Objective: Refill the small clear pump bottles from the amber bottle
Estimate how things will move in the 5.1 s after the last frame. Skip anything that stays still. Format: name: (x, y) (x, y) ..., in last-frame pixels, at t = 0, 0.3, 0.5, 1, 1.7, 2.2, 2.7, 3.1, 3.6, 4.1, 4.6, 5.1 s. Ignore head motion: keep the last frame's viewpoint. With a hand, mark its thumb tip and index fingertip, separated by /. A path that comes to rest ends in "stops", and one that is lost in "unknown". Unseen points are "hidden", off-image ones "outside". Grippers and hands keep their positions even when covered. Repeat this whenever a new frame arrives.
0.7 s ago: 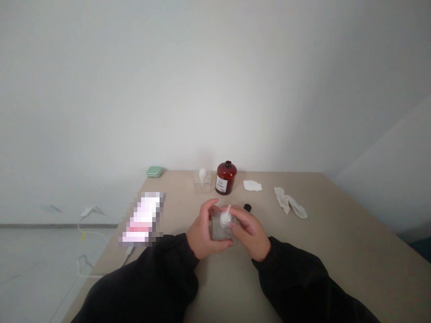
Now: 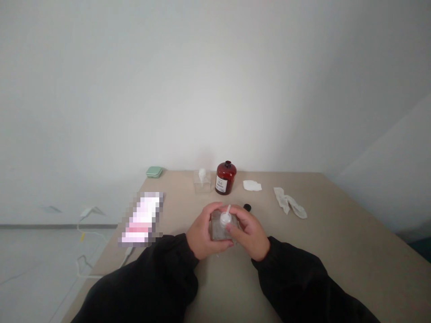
small clear pump bottle: (222, 226) (222, 228) (222, 227) (223, 227) (224, 227) (224, 228) (223, 228) (224, 228) (224, 228) (227, 226) (228, 233) (237, 244)
left hand: (230, 243)/(221, 205) (231, 243)/(229, 208) (231, 244)/(229, 208) (232, 245)/(228, 210) (232, 244)/(229, 211) (232, 245)/(229, 210) (232, 244)/(229, 210) (232, 243)/(230, 210) (231, 241)/(229, 209) (232, 235)/(230, 205) (231, 238)/(230, 206) (230, 242)/(232, 211)

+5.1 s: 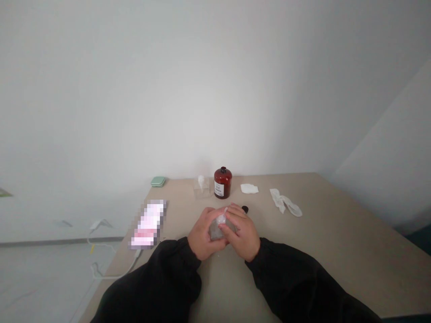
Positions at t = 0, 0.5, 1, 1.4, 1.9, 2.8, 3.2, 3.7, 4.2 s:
small clear pump bottle: (220, 228) (208, 224) (180, 190) (183, 186) (179, 188) stops
small clear pump bottle: (201, 189) (201, 189) (201, 189) (201, 189) (201, 189) (203, 190) (217, 223) (219, 217) (218, 223)
white pump head: (201, 180) (201, 180) (201, 180) (201, 180) (201, 180) (202, 183) (213, 213) (221, 210) (219, 214)
left hand: (226, 239)/(226, 211) (205, 237)/(199, 208) (181, 194)/(170, 170) (185, 191)/(177, 170) (198, 189)/(199, 161) (200, 185)/(207, 184) (208, 211)/(220, 207) (219, 231)/(208, 199) (219, 235)/(213, 210)
right hand: (219, 224)/(215, 219) (207, 247)/(210, 212) (209, 248)/(203, 222) (210, 240)/(205, 221) (213, 239)/(205, 222) (214, 232)/(208, 222) (217, 222)/(219, 206) (219, 213)/(220, 205) (215, 216)/(217, 210)

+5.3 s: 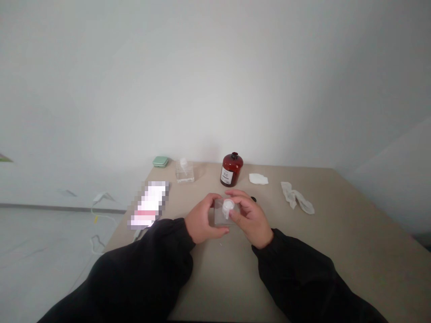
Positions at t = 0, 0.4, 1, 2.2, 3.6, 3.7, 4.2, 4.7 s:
right hand: (228, 210)/(226, 203) (226, 212)/(228, 203) (229, 215)/(230, 202) (231, 212)/(229, 201) (238, 205)/(232, 196) (237, 208)/(232, 196) (236, 210)/(231, 195) (230, 214)/(229, 197)

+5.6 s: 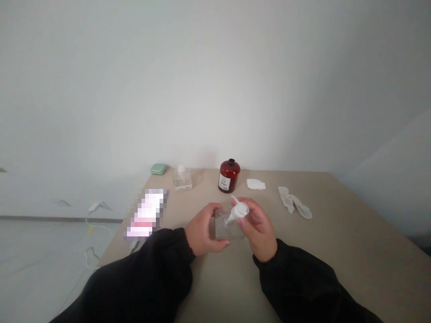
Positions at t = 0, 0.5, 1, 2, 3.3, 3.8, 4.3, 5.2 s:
white pump head: (239, 211) (247, 210) (253, 203) (260, 196) hidden hidden hidden hidden

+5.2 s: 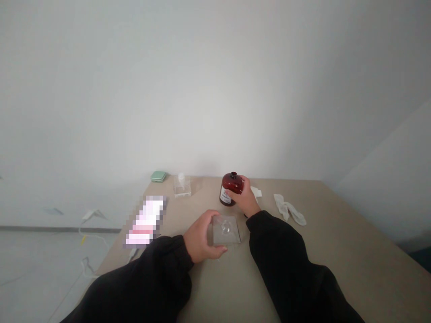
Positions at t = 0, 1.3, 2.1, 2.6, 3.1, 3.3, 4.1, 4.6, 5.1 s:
crumpled white tissue: (289, 209) (257, 207) (230, 172) (224, 177) (224, 175) (224, 174) (241, 167) (286, 197) (275, 205)
right hand: (226, 191)/(237, 176) (261, 210)/(258, 209) (234, 171)/(230, 171) (235, 177)/(228, 177) (229, 175)/(232, 174) (229, 175)/(232, 175) (247, 162)/(245, 161) (284, 197)/(282, 198) (227, 194)/(239, 175)

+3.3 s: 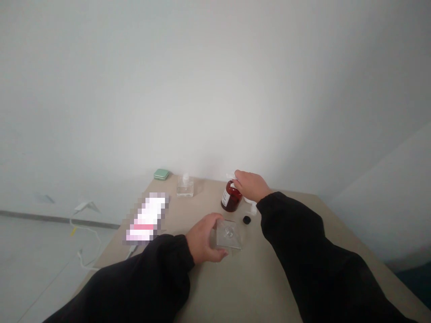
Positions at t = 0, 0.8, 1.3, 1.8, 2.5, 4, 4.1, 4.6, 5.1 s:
amber bottle with white label: (232, 196) (232, 196) (232, 196) (234, 195) (267, 221) (257, 230) stops
crumpled white tissue: (234, 179) (252, 174) (287, 208) (285, 213) (285, 213) (285, 213) (285, 213) hidden hidden
right hand: (234, 180)/(236, 181) (253, 170)/(250, 169) (283, 208)/(281, 208) (229, 199)/(243, 181) (263, 228)/(266, 195) (264, 240)/(244, 218) (264, 240)/(244, 218) stops

